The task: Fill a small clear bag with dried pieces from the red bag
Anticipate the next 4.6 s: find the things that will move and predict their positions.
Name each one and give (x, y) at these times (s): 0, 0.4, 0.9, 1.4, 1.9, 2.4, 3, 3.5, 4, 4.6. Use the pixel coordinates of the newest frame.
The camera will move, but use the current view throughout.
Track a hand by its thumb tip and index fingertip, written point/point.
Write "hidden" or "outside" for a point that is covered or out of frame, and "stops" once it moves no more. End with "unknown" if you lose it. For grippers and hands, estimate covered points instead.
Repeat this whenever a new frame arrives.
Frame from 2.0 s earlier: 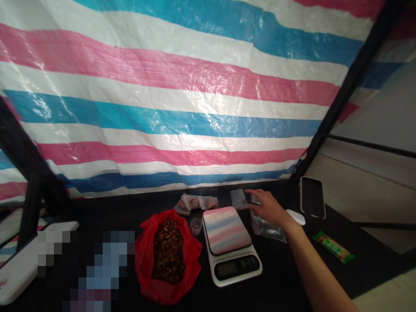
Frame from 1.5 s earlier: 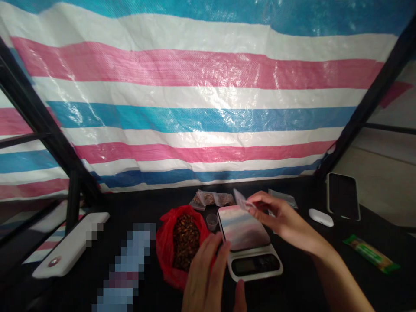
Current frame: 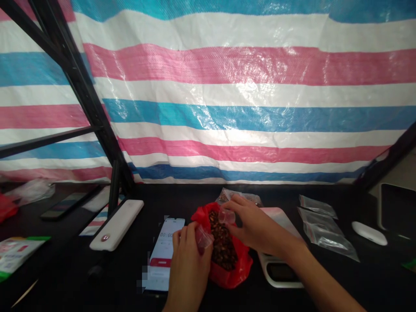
small clear zip bag: (203, 238) (200, 229) (195, 228) (205, 235) (212, 242) (207, 241) (220, 277) (197, 251) (201, 245) (209, 241)
small clear plastic cup: (226, 216) (218, 220) (221, 225) (223, 221) (218, 235) (226, 214) (234, 242) (231, 234) (221, 231) (219, 234)
left hand: (205, 238)/(200, 224) (203, 232)/(200, 221) (204, 224)/(198, 220) (201, 237)/(205, 220) (215, 238)/(213, 224) (215, 238)/(211, 231) (219, 272)/(218, 270) (212, 248)/(202, 239) (211, 242)/(207, 241) (215, 242)/(210, 226)
right hand: (229, 221)/(222, 217) (221, 227)/(217, 217) (225, 232)/(211, 223) (228, 230)/(220, 214) (230, 234)/(206, 226) (234, 218)/(219, 206) (245, 246)/(229, 241) (236, 239)/(228, 232) (223, 234)/(214, 222) (227, 239)/(207, 229)

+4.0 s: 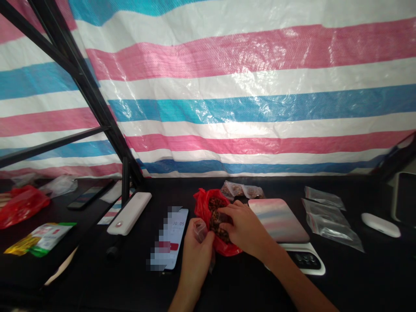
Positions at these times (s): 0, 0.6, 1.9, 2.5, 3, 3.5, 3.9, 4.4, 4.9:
small clear zip bag: (202, 232) (210, 229) (195, 222) (207, 225) (203, 226) (205, 247) (202, 242) (207, 236) (205, 235)
small clear plastic cup: (222, 220) (217, 222) (221, 216) (218, 214) (219, 205) (225, 230) (221, 224) (214, 228) (214, 216)
left hand: (211, 229)/(207, 228) (215, 229)/(211, 216) (201, 211)/(201, 212) (213, 222)/(209, 216) (210, 221)/(206, 216) (212, 235)/(210, 240) (211, 231)/(209, 234) (218, 231)/(212, 227) (214, 229)/(207, 223)
right hand: (223, 223)/(215, 212) (224, 226)/(206, 217) (221, 217)/(213, 211) (223, 219)/(210, 207) (228, 211)/(211, 199) (232, 235)/(219, 230) (225, 227)/(214, 219) (225, 228)/(206, 221) (224, 220)/(205, 213)

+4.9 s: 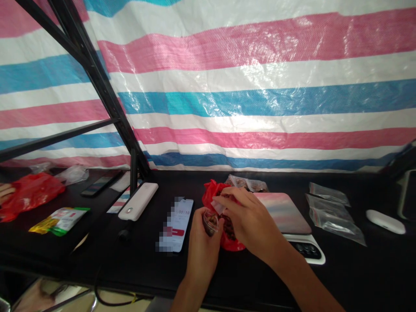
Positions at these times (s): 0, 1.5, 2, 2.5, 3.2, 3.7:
small clear zip bag: (210, 223) (257, 251) (260, 236) (254, 225) (257, 224) (263, 233)
small clear plastic cup: (219, 205) (232, 215) stops
left hand: (218, 217)/(212, 212) (273, 249)/(259, 234) (274, 232)/(261, 219) (264, 222)/(256, 214) (268, 220)/(258, 211) (274, 232)/(264, 217)
right hand: (229, 209)/(211, 201) (309, 238)/(313, 249) (306, 227)/(304, 236) (305, 223)/(303, 233) (323, 243)/(321, 254) (306, 236)/(297, 232)

